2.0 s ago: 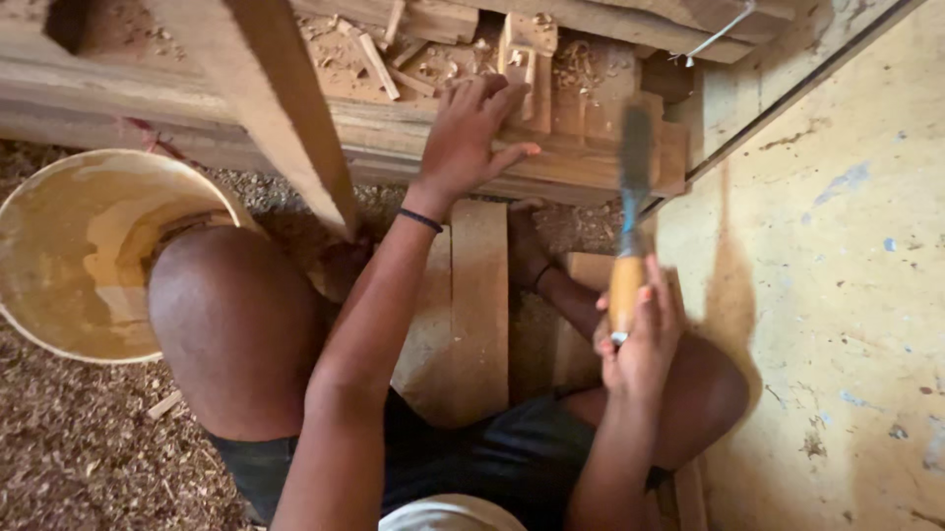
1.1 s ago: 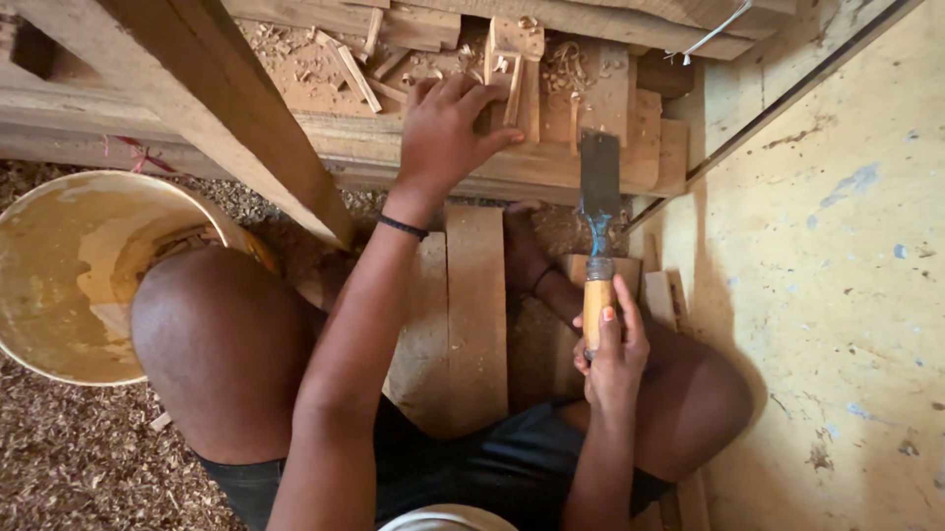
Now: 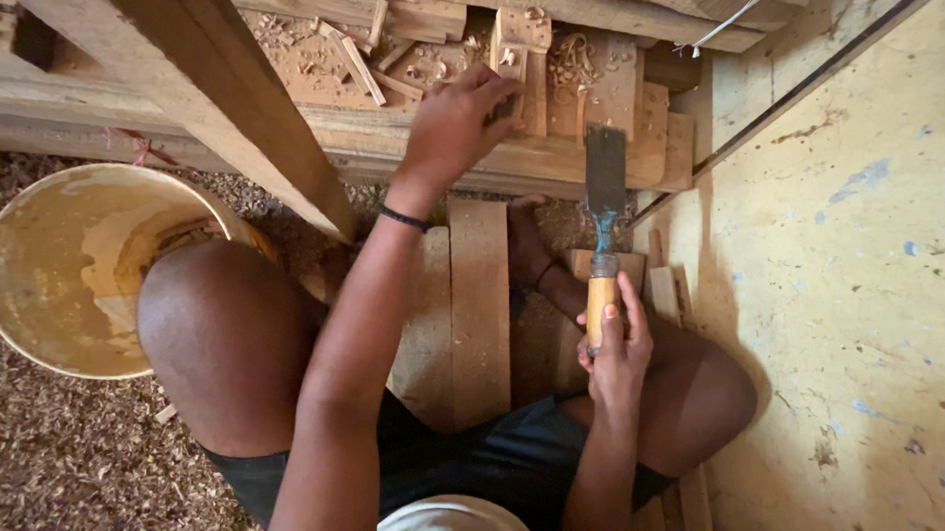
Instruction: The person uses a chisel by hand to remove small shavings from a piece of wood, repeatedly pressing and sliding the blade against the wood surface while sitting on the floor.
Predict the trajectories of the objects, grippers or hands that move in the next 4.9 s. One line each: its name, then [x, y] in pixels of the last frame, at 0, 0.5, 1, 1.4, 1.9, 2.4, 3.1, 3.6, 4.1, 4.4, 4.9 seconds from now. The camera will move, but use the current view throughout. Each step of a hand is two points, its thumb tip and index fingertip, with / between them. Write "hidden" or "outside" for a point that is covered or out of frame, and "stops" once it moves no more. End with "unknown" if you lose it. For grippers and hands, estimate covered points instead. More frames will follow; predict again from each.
wide chisel with wooden handle: [605, 237] [619, 241] [591, 256] [583, 251] [578, 249] [580, 251] [580, 250] [577, 248] [538, 255] [563, 250] [540, 254]
left hand: [526, 125]/[521, 87] [542, 150]/[519, 37] [669, 286]/[622, 256] [662, 265]/[608, 247] [658, 259]/[607, 246] [659, 263]/[607, 248] [658, 261]/[606, 247] [656, 256]/[607, 246] [618, 276]/[570, 244] [640, 252]/[590, 237] [615, 261]/[571, 244]
right hand: [609, 306]/[622, 275] [628, 316]/[639, 284] [621, 338]/[623, 299] [615, 330]/[616, 292] [612, 328]/[611, 290] [612, 330]/[614, 293] [611, 330]/[615, 292] [607, 327]/[611, 289] [536, 345]/[557, 294] [574, 335]/[590, 288] [536, 336]/[560, 283]

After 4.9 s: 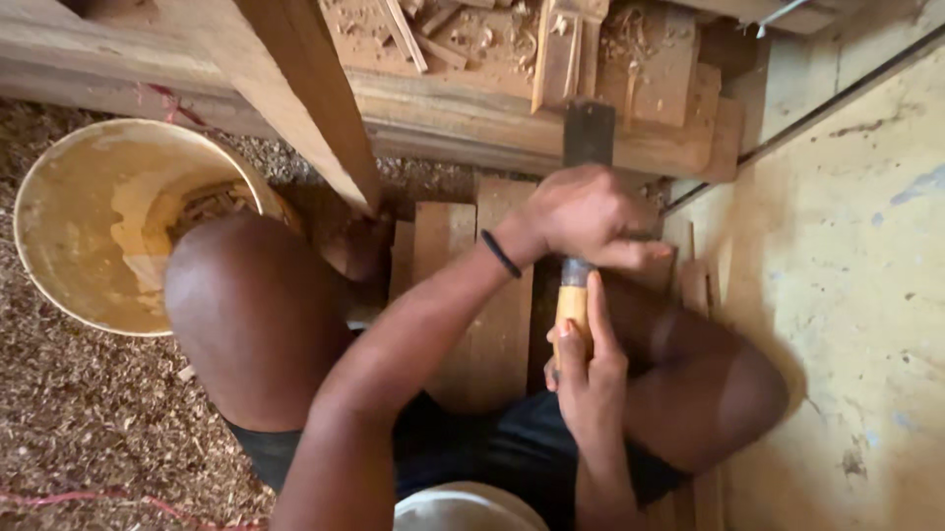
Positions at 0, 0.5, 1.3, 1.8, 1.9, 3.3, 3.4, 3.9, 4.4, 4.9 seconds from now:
wide chisel with wooden handle: [579, 239] [584, 192] [627, 241] [621, 242] [617, 239] [588, 158] [589, 161] [629, 211] [619, 239] [624, 253]
left hand: [659, 251]/[612, 231] [675, 193]/[625, 187] [730, 236]/[675, 228] [715, 237]/[665, 229] [713, 233]/[662, 225] [672, 149]/[634, 142] [677, 151]/[636, 143] [731, 211]/[670, 203] [705, 244]/[662, 235] [719, 257]/[670, 248]
right hand: [569, 323]/[597, 271] [568, 276]/[600, 225] [661, 327]/[661, 282] [656, 323]/[650, 280] [652, 319]/[647, 276] [584, 240]/[600, 195] [591, 239]/[606, 195] [634, 302]/[649, 253] [613, 324]/[636, 278] [637, 340]/[648, 296]

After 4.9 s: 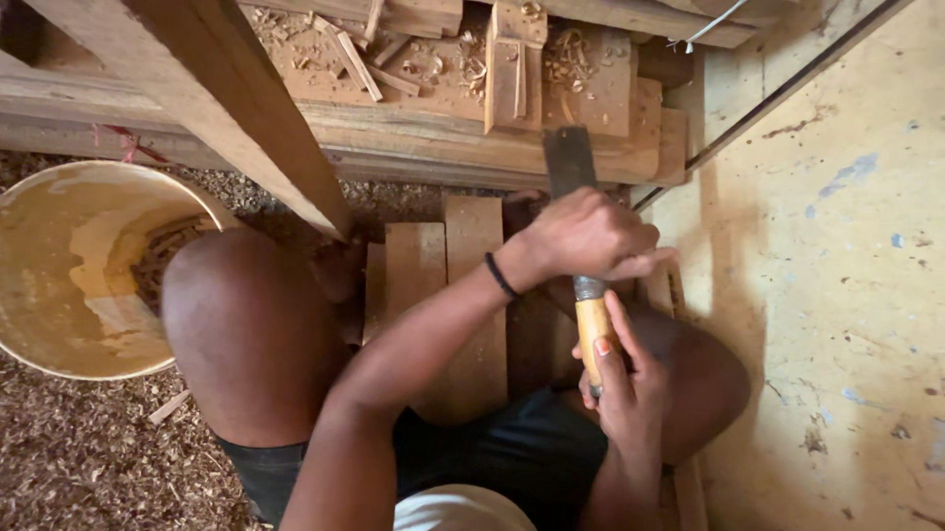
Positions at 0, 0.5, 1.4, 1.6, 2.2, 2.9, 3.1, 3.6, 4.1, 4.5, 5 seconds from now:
wide chisel with wooden handle: [582, 260] [569, 246] [554, 224] [552, 221] [547, 183] [561, 182] [608, 201] stops
left hand: [665, 257]/[622, 251] [655, 237]/[609, 234] [637, 204]/[594, 206] [634, 201]/[593, 202] [625, 166]/[589, 162] [609, 163]/[591, 142] [536, 109]/[511, 83] [525, 120]/[512, 71] [518, 127]/[506, 78] [527, 129]/[505, 73] [522, 124]/[498, 66]
right hand: [601, 341]/[608, 298] [600, 323]/[597, 282] [568, 311]/[577, 264] [564, 302]/[572, 257] [555, 262]/[561, 217] [583, 249]/[585, 214] [616, 265]/[622, 234] [583, 270]/[619, 239] [578, 269]/[618, 241] [575, 271]/[615, 241] [594, 268]/[622, 243]

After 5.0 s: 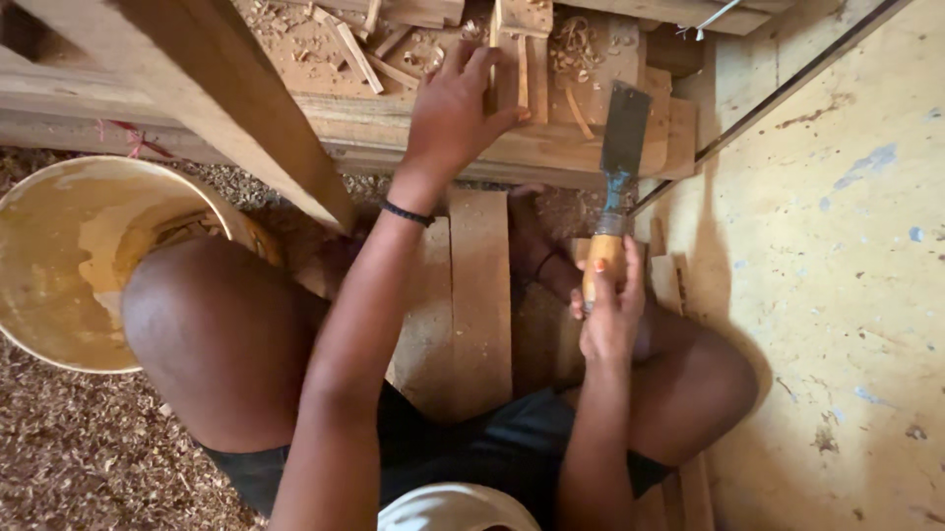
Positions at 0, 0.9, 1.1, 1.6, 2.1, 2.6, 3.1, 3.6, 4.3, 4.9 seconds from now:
wide chisel with wooden handle: [614, 195] [571, 241] [570, 239] [563, 234] [550, 225] [538, 169] [599, 226] [582, 242] [567, 240] [562, 242]
left hand: [526, 115]/[500, 56] [657, 256]/[608, 237] [655, 249]/[607, 230] [648, 241]/[602, 224] [629, 240]/[579, 214] [618, 175]/[596, 138] [684, 232]/[639, 215] [670, 238]/[616, 229] [655, 235]/[606, 227] [647, 241]/[602, 229]
right hand: [600, 263]/[628, 238] [614, 319]/[609, 282] [611, 314]/[607, 276] [581, 319]/[592, 275] [555, 308]/[570, 264] [545, 241]/[561, 203] [610, 306]/[623, 264] [609, 318]/[616, 274] [588, 320]/[599, 275] [579, 318]/[592, 274]

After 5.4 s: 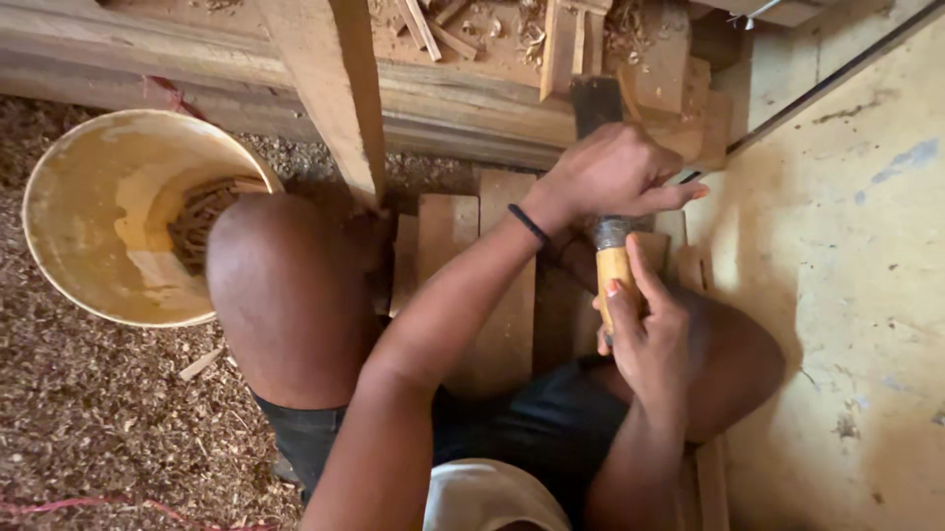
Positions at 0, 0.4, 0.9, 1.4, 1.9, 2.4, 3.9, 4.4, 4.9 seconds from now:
wide chisel with wooden handle: [607, 209] [604, 191] [597, 186] [597, 142] [619, 152] [605, 188] [682, 197] [648, 189] [647, 192]
left hand: [698, 194]/[641, 185] [695, 179]/[647, 173] [691, 175]/[631, 165] [682, 133]/[649, 117] [716, 152]/[659, 147] [693, 173]/[645, 173] [568, 79]/[550, 36] [581, 79]/[569, 41] [572, 75]/[567, 50]
right hand: [609, 287]/[627, 239] [603, 268]/[622, 221] [594, 259]/[612, 210] [594, 215]/[610, 166] [626, 227]/[640, 189] [614, 262]/[625, 223] [668, 263]/[695, 229] [625, 256]/[638, 236] [626, 261]/[637, 237]

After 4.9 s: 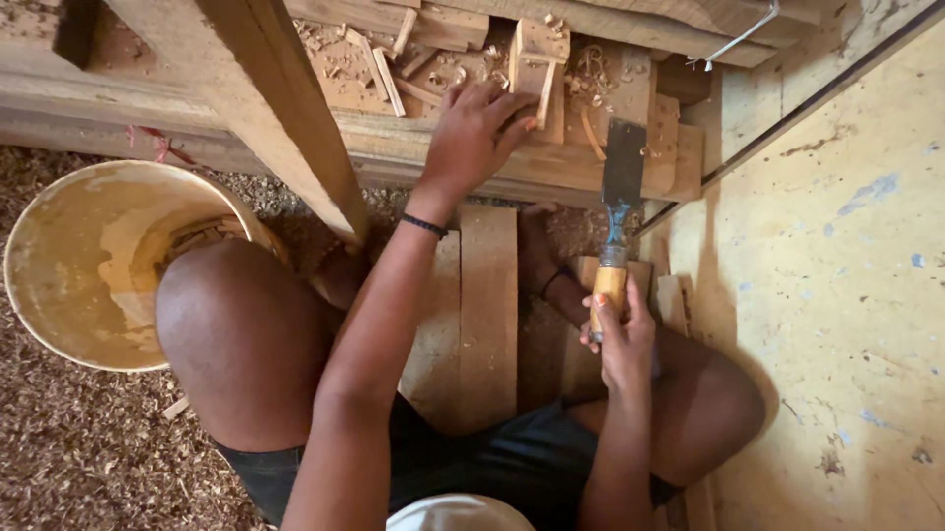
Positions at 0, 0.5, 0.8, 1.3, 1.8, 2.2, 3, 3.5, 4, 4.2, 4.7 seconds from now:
wide chisel with wooden handle: [617, 227] [621, 230] [621, 230] [645, 245] [595, 257] [588, 251] [569, 257] [569, 253] [572, 196] [576, 184] [655, 217]
left hand: [533, 121]/[528, 98] [548, 141]/[541, 105] [543, 134]/[529, 111] [601, 166]/[583, 92] [677, 265]/[628, 243] [674, 250]/[622, 229] [658, 243]/[599, 227] [656, 241]/[595, 226] [663, 182]/[626, 172] [663, 166]/[625, 157] [594, 113]/[557, 93]
right hand: [599, 295]/[611, 271] [613, 298]/[621, 276] [608, 299]/[639, 267] [646, 322]/[662, 285] [632, 335]/[626, 298] [621, 325]/[619, 289] [575, 335]/[590, 291] [573, 330]/[588, 287] [572, 270]/[585, 227] [579, 255]/[591, 214] [662, 295]/[673, 262]

